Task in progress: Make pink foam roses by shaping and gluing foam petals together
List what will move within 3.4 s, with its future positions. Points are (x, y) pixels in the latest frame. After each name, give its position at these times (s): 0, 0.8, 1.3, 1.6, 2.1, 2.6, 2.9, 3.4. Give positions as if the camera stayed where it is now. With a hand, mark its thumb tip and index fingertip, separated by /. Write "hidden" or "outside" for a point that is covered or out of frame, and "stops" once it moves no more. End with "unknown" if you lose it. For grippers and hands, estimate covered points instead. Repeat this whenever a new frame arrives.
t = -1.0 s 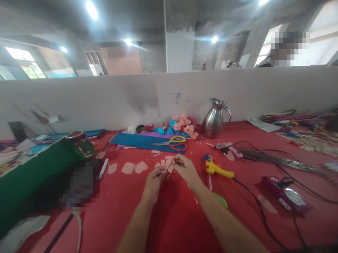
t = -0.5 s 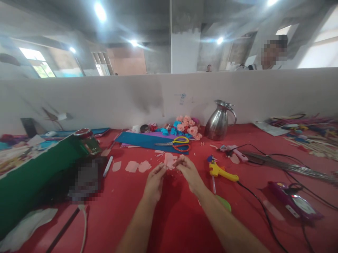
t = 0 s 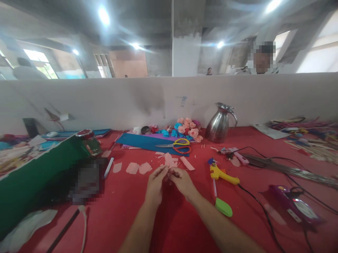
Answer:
right hand: (168, 175)/(166, 176) (170, 178)/(167, 181) (170, 169)/(170, 168) (170, 169)/(169, 170) stops

